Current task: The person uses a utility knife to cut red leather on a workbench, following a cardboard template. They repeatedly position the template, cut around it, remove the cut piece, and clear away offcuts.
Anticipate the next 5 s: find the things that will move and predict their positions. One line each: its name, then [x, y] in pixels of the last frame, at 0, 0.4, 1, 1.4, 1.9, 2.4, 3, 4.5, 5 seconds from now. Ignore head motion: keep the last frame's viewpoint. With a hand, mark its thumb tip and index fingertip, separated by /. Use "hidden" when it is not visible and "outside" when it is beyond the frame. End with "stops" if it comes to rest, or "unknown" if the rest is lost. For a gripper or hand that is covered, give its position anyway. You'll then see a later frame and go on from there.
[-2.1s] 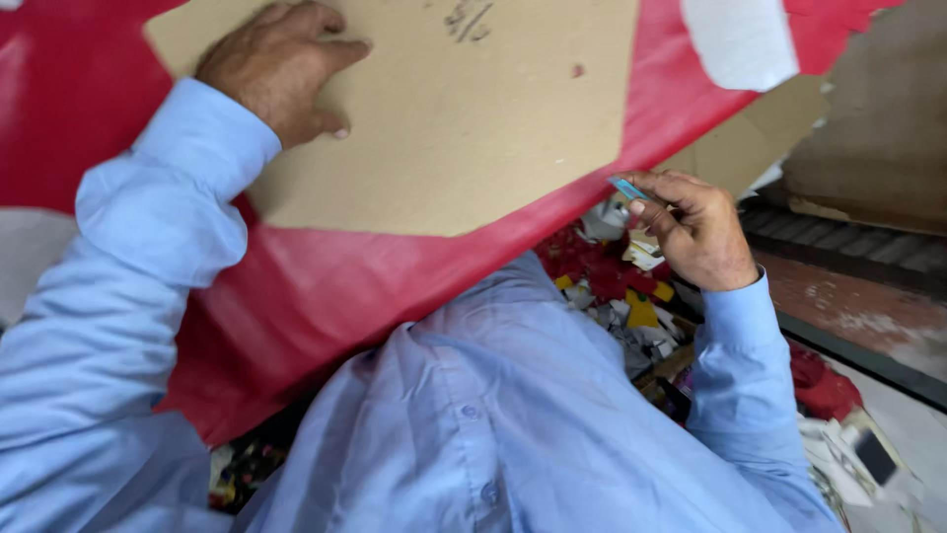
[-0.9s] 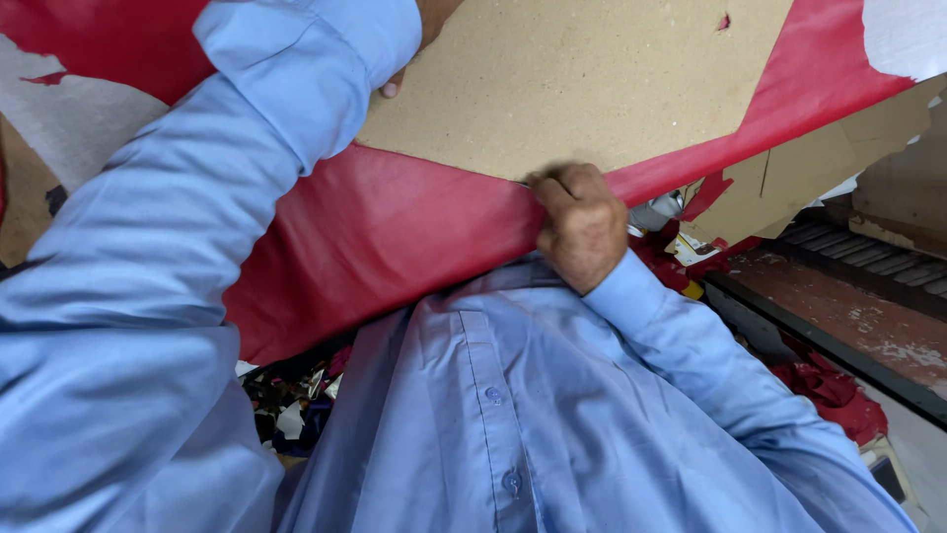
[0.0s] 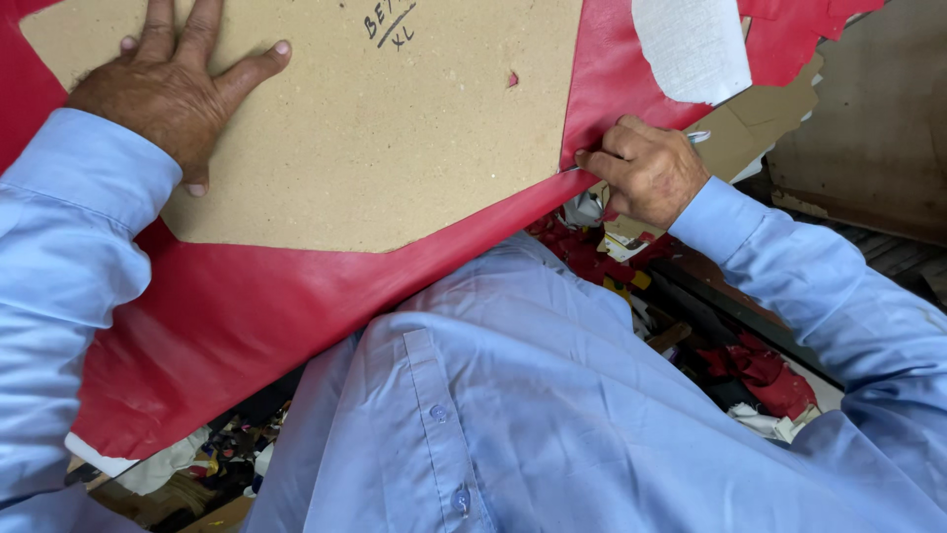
teal utility knife: [574, 167] [617, 133] [568, 145] [569, 158] [593, 56] outside [354, 95] [624, 30] [544, 194]
large curved cardboard template: [355, 96] [355, 96] [308, 105] outside outside outside outside hidden hidden
ragged red leather hide: [222, 326] [222, 326] [222, 326] [222, 326] [222, 326] [222, 326] [222, 326] [222, 326] outside
large curved red leather panel: hidden hidden hidden [367, 102] [367, 102] [354, 77] [238, 103] outside outside
left hand: [184, 185]/[284, 61] [225, 206]/[212, 87] [199, 140]/[173, 125] unknown
right hand: [615, 192]/[581, 159] [579, 161]/[585, 117] [546, 139]/[570, 87] [532, 163]/[574, 100] [551, 63]/outside [545, 18]/outside [308, 111]/[333, 63] [595, 49]/[626, 34] [514, 209]/[509, 191]

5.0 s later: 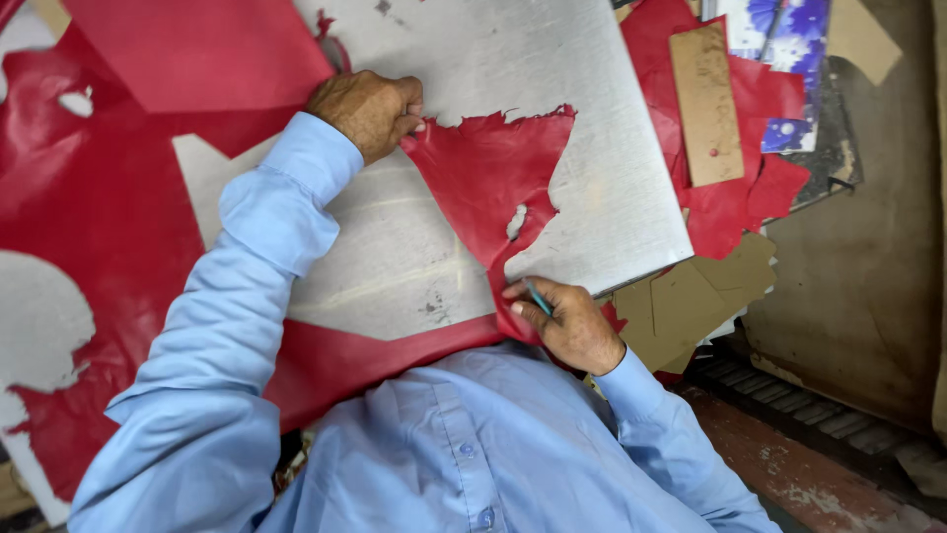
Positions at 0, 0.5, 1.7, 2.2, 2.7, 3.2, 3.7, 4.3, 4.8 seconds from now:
teal utility knife: [539, 299] [669, 159] [742, 149] [690, 101] [695, 92] [523, 204] [528, 188] [536, 190] [600, 116]
small rectangular cardboard template: [706, 104] [667, 88] [650, 110] [641, 95] [601, 76] [462, 187] [444, 179] [446, 183] [437, 185]
ragged red leather hide: [111, 222] [86, 316] stops
left hand: [412, 126]/[404, 116] [544, 275]/[511, 173] [424, 246]/[408, 197] [422, 247]/[409, 200] [414, 252]/[384, 190] [420, 253]/[387, 204] [404, 231]/[391, 205] [407, 226]/[393, 203] [432, 239]/[442, 206]
right hand: [515, 309]/[511, 294] [639, 168]/[678, 146] [698, 150]/[706, 150] [658, 134]/[690, 120] [653, 111]/[657, 105] [505, 204]/[510, 180] [508, 197]/[518, 170] [512, 190]/[537, 144] [590, 132]/[588, 109]

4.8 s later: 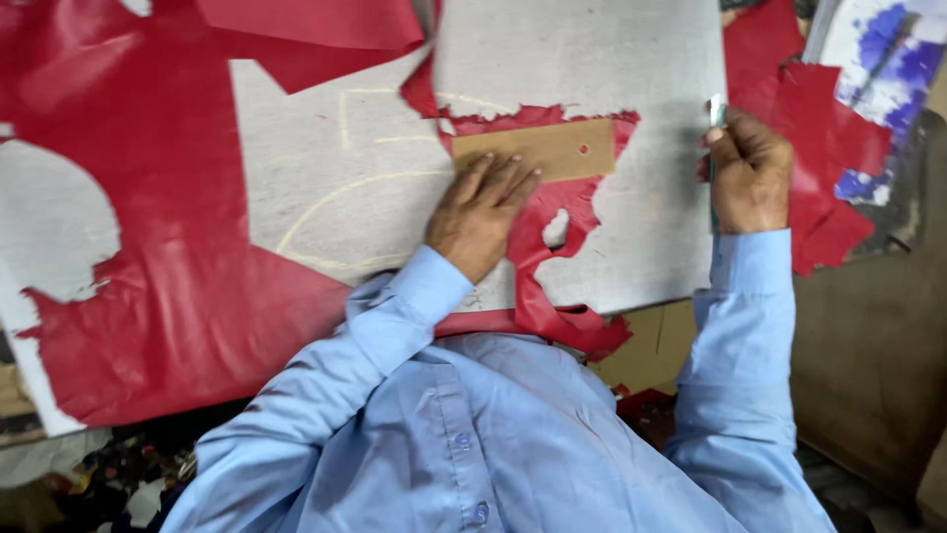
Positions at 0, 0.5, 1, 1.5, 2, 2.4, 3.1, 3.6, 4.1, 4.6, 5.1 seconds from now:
teal utility knife: [716, 121] [703, 125] [691, 129] [627, 179] [470, 169] [470, 223] [600, 177] [705, 140] [819, 132] [748, 215] [596, 182]
small rectangular cardboard template: [534, 152] [534, 152] [534, 152] [534, 152] [534, 152] [534, 152] [534, 152] [552, 300] [551, 258] [769, 155] [753, 88]
rectangular red leather strip: hidden hidden hidden hidden hidden hidden hidden [535, 154] [725, 111] [810, 152] [810, 152]
red leather offcut with a hole: hidden hidden hidden hidden hidden hidden hidden [562, 222] [562, 222] [562, 222] [538, 219]
left hand: [506, 208]/[525, 176] [506, 212]/[510, 194] [505, 183]/[528, 166] [492, 156]/[546, 138] [489, 152]/[554, 143] [485, 144]/[558, 139] [483, 139]/[537, 131] [486, 250]/[510, 245] [485, 292]/[493, 274] [606, 271]/[604, 239] [472, 245]/[455, 208]
right hand: [700, 136]/[704, 111] [491, 151]/[478, 131] [694, 138]/[691, 138] [624, 179]/[624, 158] [462, 172]/[465, 151] [469, 210]/[461, 188] [536, 200]/[511, 182] [634, 155]/[643, 113] [762, 129]/[791, 120] [702, 197]/[695, 194] [569, 182]/[579, 166]

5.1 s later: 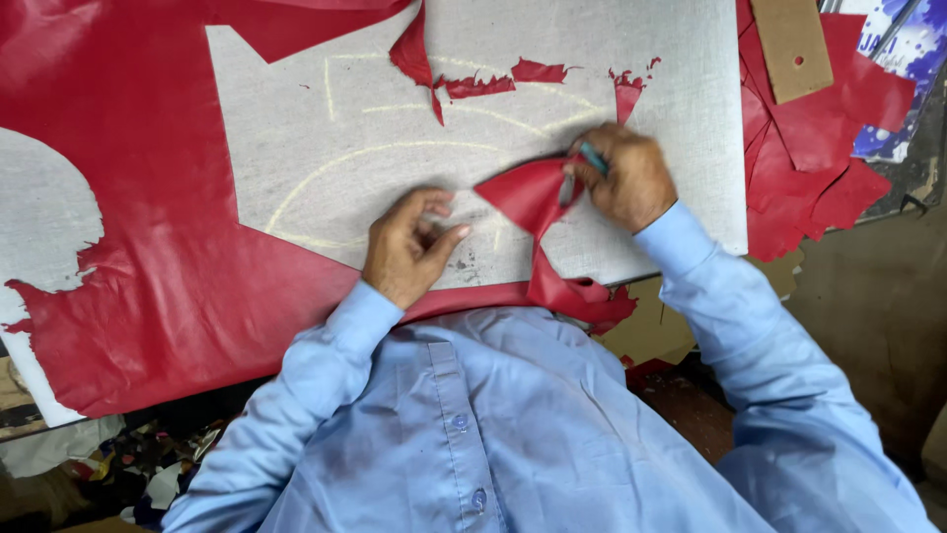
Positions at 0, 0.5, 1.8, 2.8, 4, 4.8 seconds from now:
teal utility knife: [592, 155] [622, 130] [650, 105] [612, 101] [645, 62] [641, 71]
ragged red leather hide: [163, 207] [163, 207] [163, 207] [133, 158] [262, 199] [265, 220]
red leather offcut with a hole: [533, 195] [556, 100] [498, 69] hidden hidden hidden
small ragged red leather scrap: [626, 98] [626, 98] [623, 102] [532, 158] [586, 156] [629, 136]
left hand: [466, 225]/[448, 187] [535, 94]/[529, 65] [465, 77]/[467, 72] [133, 124]/outside [232, 237]/[160, 217] [236, 255]/[161, 213]
right hand: [564, 157]/[574, 140] [625, 146]/[610, 122] [616, 120]/[632, 87] [533, 114]/[544, 88] [607, 84]/[628, 63] [328, 285]/[296, 173]

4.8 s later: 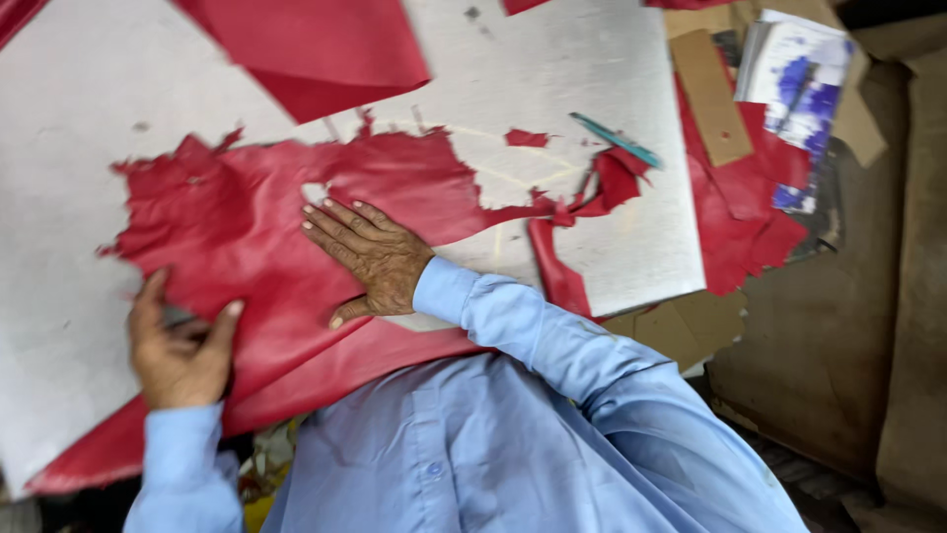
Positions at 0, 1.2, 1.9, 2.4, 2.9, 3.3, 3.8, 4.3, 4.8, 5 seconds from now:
ragged red leather hide: [281, 266] [312, 263] [319, 276] [203, 321] [409, 135] [328, 214] [324, 216] [335, 240] [314, 269] [302, 259]
small ragged red leather scrap: [614, 178] [687, 196] [650, 235] [650, 235] [650, 235] hidden hidden hidden hidden hidden
left hand: [241, 305]/[164, 266] [202, 396]/[158, 379] [269, 417]/[276, 419] outside [380, 52]/outside [115, 287]/outside [104, 333]/[74, 343] [106, 344]/[47, 346] [132, 320]/[40, 327] [119, 319]/[89, 305]
right hand: [340, 328]/[311, 221] [679, 226]/[673, 198] [348, 207]/[349, 160] [493, 156]/[498, 150] [758, 367]/[750, 365] [685, 330]/[702, 329] [618, 209]/[624, 199] [639, 279]/[647, 269] [327, 96]/[338, 33] [337, 59]/[347, 46]

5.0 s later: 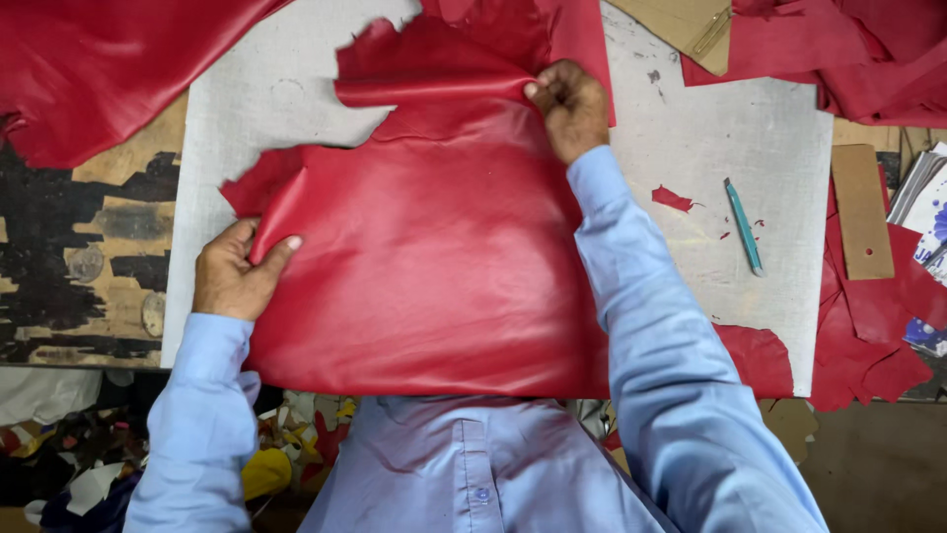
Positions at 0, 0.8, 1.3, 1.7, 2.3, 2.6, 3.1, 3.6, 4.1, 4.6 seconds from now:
ragged red leather hide: [429, 244] [529, 165] [508, 180] [526, 207] [548, 202] [571, 197] [549, 203] stops
large curved red leather panel: [570, 33] [570, 33] [570, 33] [570, 33] [570, 33] [570, 33] outside [544, 13] [626, 215] [549, 257]
left hand: [293, 244]/[273, 225] [366, 54]/outside [325, 182]/[304, 175] [327, 245]/[319, 238] [322, 237]/[280, 219] [471, 25]/outside outside outside outside/[543, 4] [492, 23]/[503, 38]
right hand: [534, 88]/[546, 80] [772, 114]/[810, 85] [693, 340]/[704, 355] [758, 354]/[772, 360] [395, 289]/[426, 199] [473, 257]/[515, 180] [625, 247]/[705, 220] [666, 248]/[690, 229] [641, 297]/[608, 264] [609, 278]/[597, 241]

